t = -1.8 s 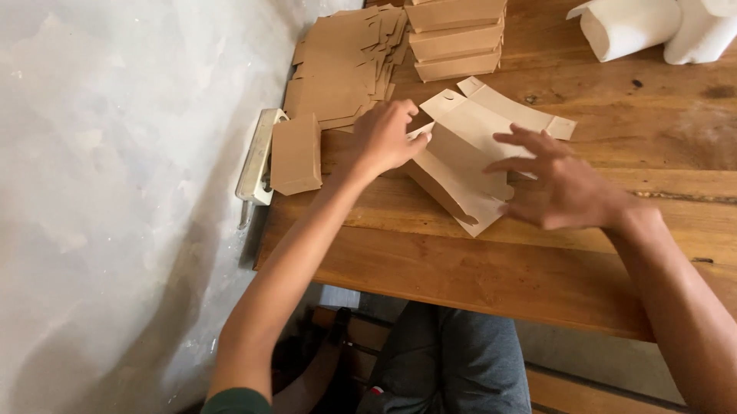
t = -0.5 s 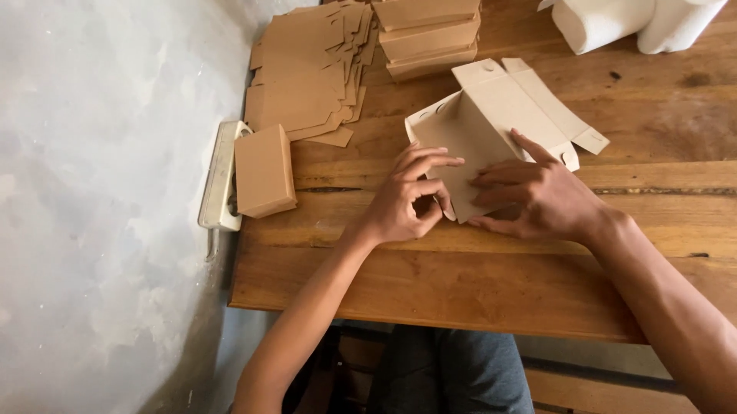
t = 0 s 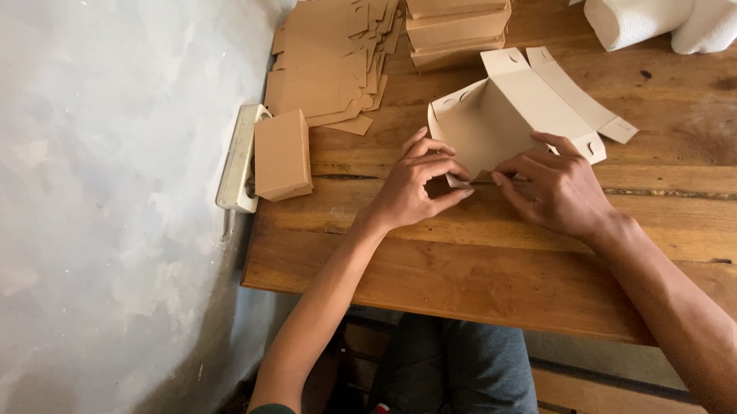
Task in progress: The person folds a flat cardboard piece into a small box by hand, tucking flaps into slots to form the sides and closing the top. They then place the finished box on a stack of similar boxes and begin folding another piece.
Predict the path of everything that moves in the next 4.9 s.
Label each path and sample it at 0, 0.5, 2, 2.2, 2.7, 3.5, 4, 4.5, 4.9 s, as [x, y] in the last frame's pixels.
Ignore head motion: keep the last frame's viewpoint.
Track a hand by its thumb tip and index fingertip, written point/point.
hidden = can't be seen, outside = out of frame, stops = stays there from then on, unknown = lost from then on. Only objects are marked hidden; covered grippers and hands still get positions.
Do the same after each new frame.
left hand: [470, 194]/[464, 181] [478, 175]/[472, 174] [479, 188]/[481, 156] [480, 182]/[480, 146] [481, 177]/[482, 160] [475, 160]/[471, 159] [487, 173]/[489, 164] stops
right hand: [498, 173]/[503, 174] [508, 173]/[497, 155] [493, 173]/[491, 146] [495, 173]/[488, 143] [528, 152]/[507, 145] [544, 138]/[543, 133] [512, 175]/[518, 166] [507, 173]/[518, 169] [502, 174]/[512, 171]

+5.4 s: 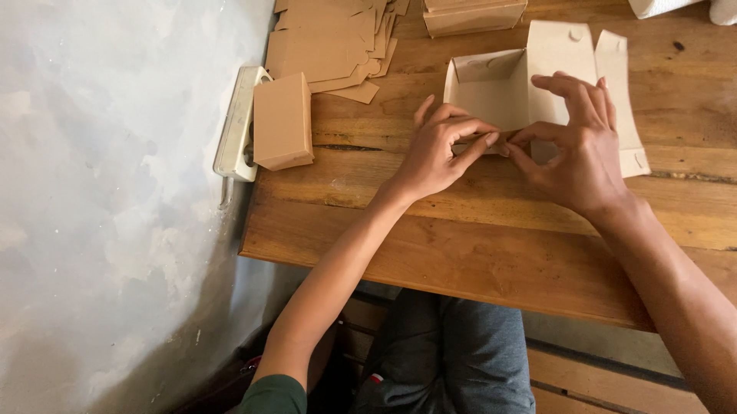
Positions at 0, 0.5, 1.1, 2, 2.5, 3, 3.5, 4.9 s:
brown folding cardboard box: [534, 94] [540, 99] [545, 110] stops
left hand: [494, 143]/[497, 136] [499, 155]/[497, 147] [498, 162]/[503, 155] [478, 167]/[470, 158] [484, 164]/[474, 164] [499, 169]/[497, 166] [498, 163]/[503, 157] [505, 172]/[497, 160]
right hand: [510, 147]/[517, 143] [510, 151]/[516, 144] [511, 169]/[524, 166] [516, 167]/[517, 163] [524, 178]/[535, 172] [518, 177]/[512, 171] [514, 171]/[510, 170] [525, 155]/[523, 160]

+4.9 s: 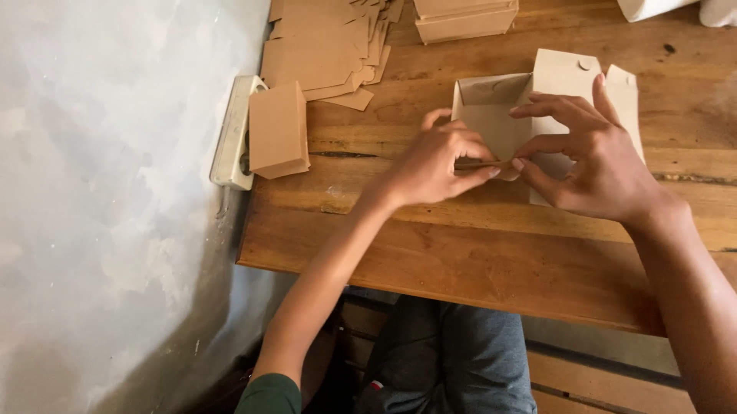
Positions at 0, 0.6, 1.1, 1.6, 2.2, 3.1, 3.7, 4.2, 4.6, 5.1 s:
brown folding cardboard box: [541, 120] [551, 118] [545, 118] [538, 127] [534, 132] [530, 124] [525, 116] [512, 118] [532, 117] [540, 104]
left hand: [500, 179]/[492, 167] [509, 174]/[498, 158] [508, 177]/[511, 152] [498, 184]/[505, 147] [494, 101]/[494, 92] [461, 90]/[456, 87] [483, 184]/[481, 178] [517, 194]/[516, 196] [606, 208]/[577, 183] [629, 158]/[617, 121]
right hand: [519, 162]/[517, 167] [519, 162]/[513, 162] [518, 160]/[510, 155] [516, 169]/[509, 167] [513, 173]/[513, 175] [508, 179]/[505, 174] [504, 186]/[504, 177] [643, 83]/[653, 86] [610, 91]/[611, 103] [635, 74]/[656, 66]

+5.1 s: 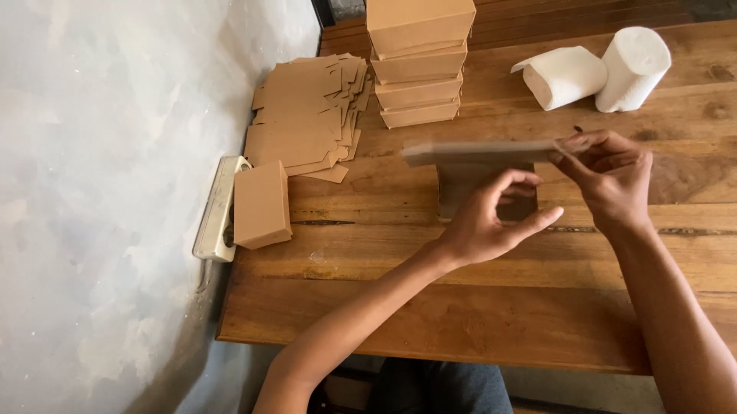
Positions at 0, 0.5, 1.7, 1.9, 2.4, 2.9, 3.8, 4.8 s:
brown folding cardboard box: [486, 175] [460, 184] [459, 166] [458, 167] [458, 167] [447, 171] [460, 167] [492, 162]
left hand: [555, 218]/[543, 189] [525, 198]/[522, 191] [503, 181]/[499, 175] [500, 178]/[498, 174] [502, 177]/[500, 176] [500, 175]/[497, 175] [511, 186]/[499, 180] [439, 152]/[410, 116]
right hand: [552, 152]/[564, 146] [516, 175]/[517, 167] [510, 174]/[511, 169] [510, 173]/[511, 169] [509, 172]/[512, 168] [504, 179]/[510, 161] [498, 186]/[526, 161] [556, 165]/[557, 132]

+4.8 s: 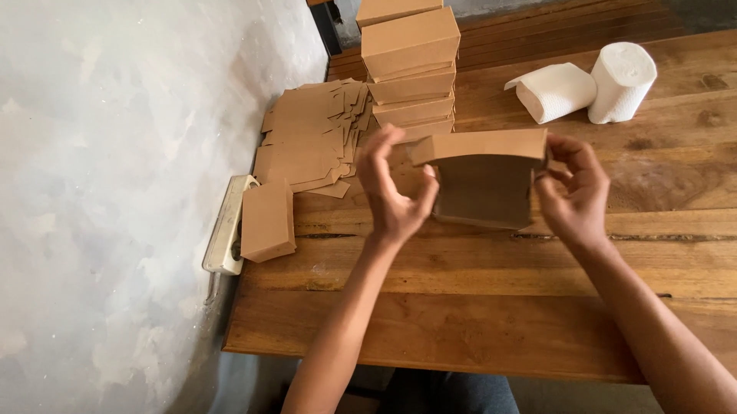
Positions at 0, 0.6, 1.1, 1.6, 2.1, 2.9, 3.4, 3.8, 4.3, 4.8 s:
brown folding cardboard box: [484, 176] [494, 169] [533, 173] [536, 167] [533, 174] [534, 174] [533, 177] [532, 179] [536, 177] [538, 175]
left hand: [428, 166]/[398, 134] [428, 170]/[421, 163] [471, 190]/[465, 192] [481, 194]/[482, 184] stops
right hand: [545, 176]/[544, 146] [555, 165]/[561, 160] [505, 185]/[506, 190] [510, 175]/[512, 179] [494, 188]/[498, 190] [491, 195]/[503, 193] [490, 194]/[497, 193] [483, 194]/[489, 194] [501, 193]/[501, 188] [493, 193]/[503, 195]

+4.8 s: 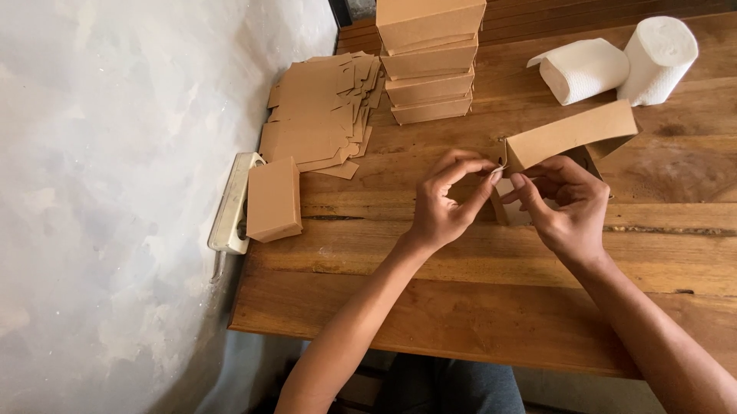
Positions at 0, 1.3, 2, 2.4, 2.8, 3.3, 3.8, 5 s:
brown folding cardboard box: [562, 160] [542, 163] [485, 171] [475, 176] [474, 178] [537, 126] [501, 140] [487, 153]
left hand: [497, 176]/[495, 169] [479, 169]/[475, 159] [428, 142]/[427, 139] [422, 144]/[414, 139] [422, 148]/[416, 141] [506, 216]/[431, 124] [500, 202]/[466, 136] [481, 173]/[461, 123]
right hand: [510, 177]/[521, 180] [510, 182]/[502, 162] [518, 176]/[524, 152] [503, 189]/[512, 157] [499, 192]/[512, 163] [561, 137]/[580, 142] [518, 171]/[535, 141] [490, 187]/[499, 139]

